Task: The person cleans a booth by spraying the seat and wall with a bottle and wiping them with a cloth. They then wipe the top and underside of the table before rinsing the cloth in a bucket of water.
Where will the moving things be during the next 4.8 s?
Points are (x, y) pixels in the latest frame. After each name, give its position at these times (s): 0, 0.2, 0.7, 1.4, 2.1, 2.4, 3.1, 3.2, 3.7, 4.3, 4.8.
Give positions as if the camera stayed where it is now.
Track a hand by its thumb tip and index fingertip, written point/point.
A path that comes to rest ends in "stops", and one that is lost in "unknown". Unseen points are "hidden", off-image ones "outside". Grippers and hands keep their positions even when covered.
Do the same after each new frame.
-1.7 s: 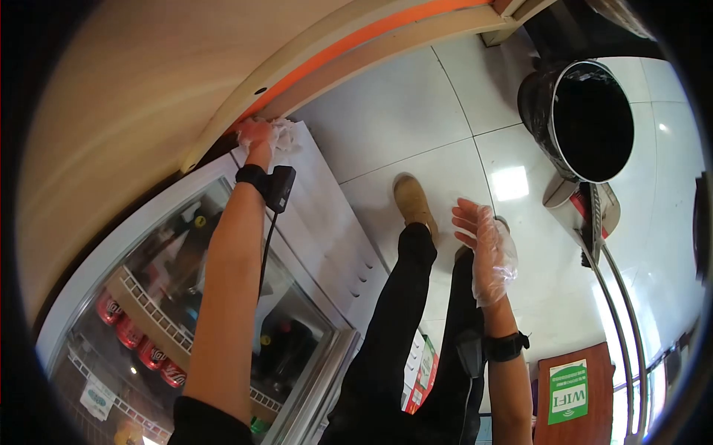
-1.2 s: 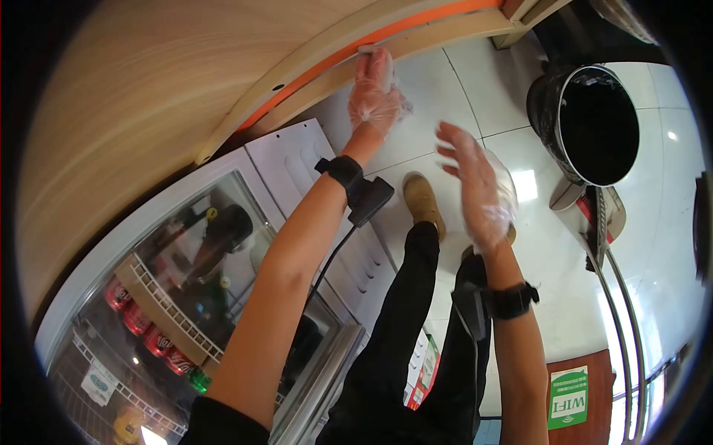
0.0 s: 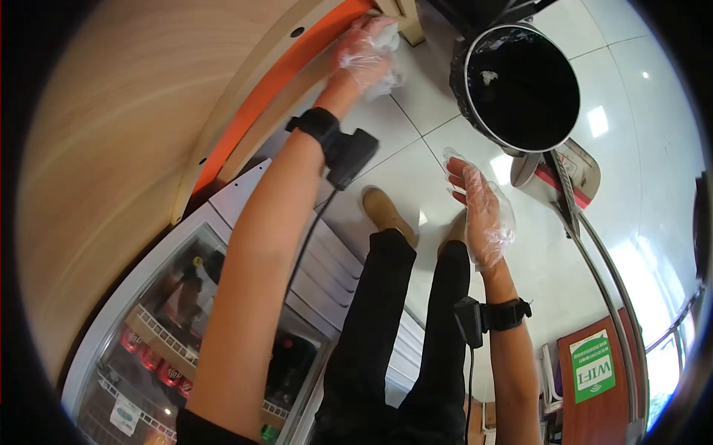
off-white cleaning cloth: (381, 56) (372, 65) (444, 360) hidden outside outside outside outside outside outside outside
long-handled broom and dustpan set: (579, 228) (579, 228) (579, 228) (579, 228) (597, 213) (597, 217) (552, 269) (543, 250) (390, 181) (292, 207) (254, 248)
left hand: (383, 49)/(393, 20) (385, 71)/(408, 43) (436, 377)/(470, 253) unknown
right hand: (475, 169)/(452, 161) (490, 184)/(463, 174) (518, 366)/(529, 315) unknown

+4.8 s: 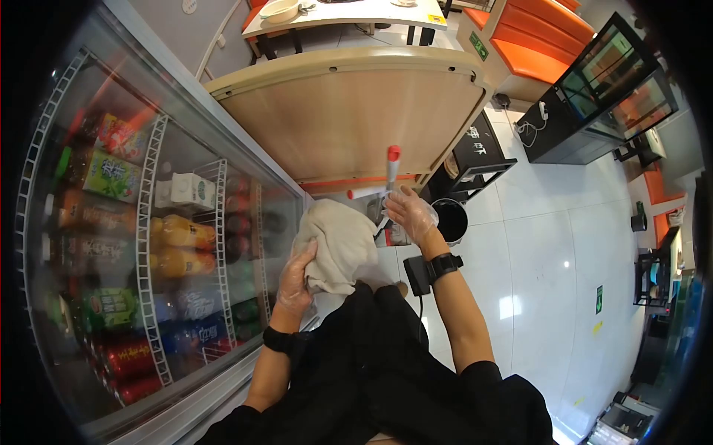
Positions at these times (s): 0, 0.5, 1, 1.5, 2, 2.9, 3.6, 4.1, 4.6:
off-white cleaning cloth: (338, 245) (444, 245) (566, 255) (593, 263) (582, 206) (552, 144) (479, 101) (495, 151) (486, 120)
left hand: (312, 240)/(322, 229) (431, 236)/(437, 219) (545, 257)/(548, 231) (575, 254)/(570, 242) (577, 194)/(573, 198) (558, 151)/(537, 132) (483, 110)/(475, 97) (494, 154)/(497, 152) (490, 131)/(489, 117)
right hand: (394, 192)/(399, 189) (472, 242)/(459, 228) (589, 246)/(582, 237) (618, 251)/(615, 241) (601, 211)/(600, 200) (555, 144)/(550, 142) (532, 123)/(524, 129) (521, 118)/(517, 122) (515, 115)/(511, 116)

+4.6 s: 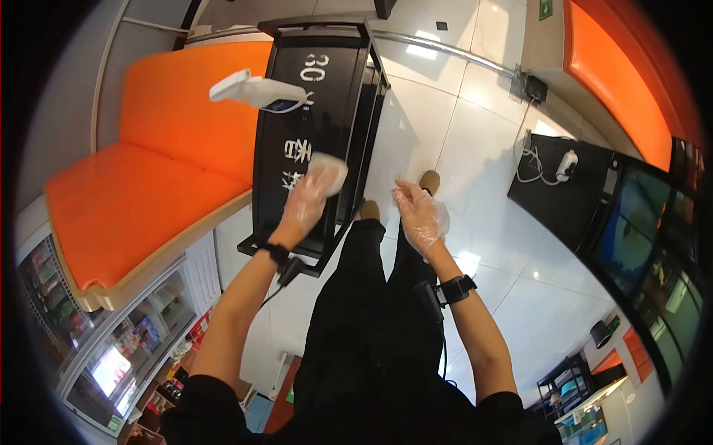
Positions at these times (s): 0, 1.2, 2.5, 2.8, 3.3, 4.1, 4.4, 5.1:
off-white cleaning cloth: (326, 174) outside outside outside outside outside outside outside
left hand: (319, 199)/(337, 171) (321, 3)/outside outside outside outside outside outside (134, 9)/(140, 11)
right hand: (397, 194)/(398, 185) (455, 44)/(451, 47) outside outside outside outside outside outside

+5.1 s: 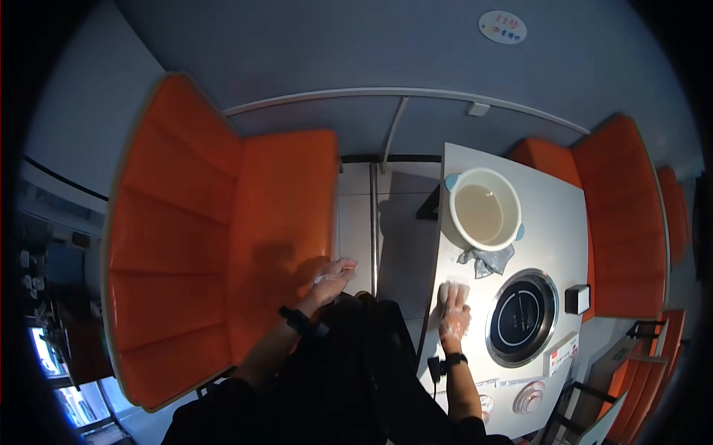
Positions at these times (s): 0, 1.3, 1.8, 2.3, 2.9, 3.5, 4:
off-white cleaning cloth: (455, 291) (434, 215) (396, 212) (437, 197) (433, 208) (439, 211) (488, 212)
crumpled grey rag: (488, 259) (488, 259) (488, 259) (488, 259) (504, 258) (538, 260) (518, 247)
left hand: (353, 271)/(354, 266) (437, 217)/(442, 215) (395, 190)/(402, 201) (445, 184)/(437, 191) (442, 193)/(435, 200) (448, 194)/(439, 205) (482, 223)/(491, 202)
right hand: (451, 312)/(452, 287) (440, 224)/(447, 210) (472, 234)/(455, 237) (468, 245)/(461, 247) (492, 267)/(505, 267) (534, 277)/(537, 278) (510, 268)/(530, 259)

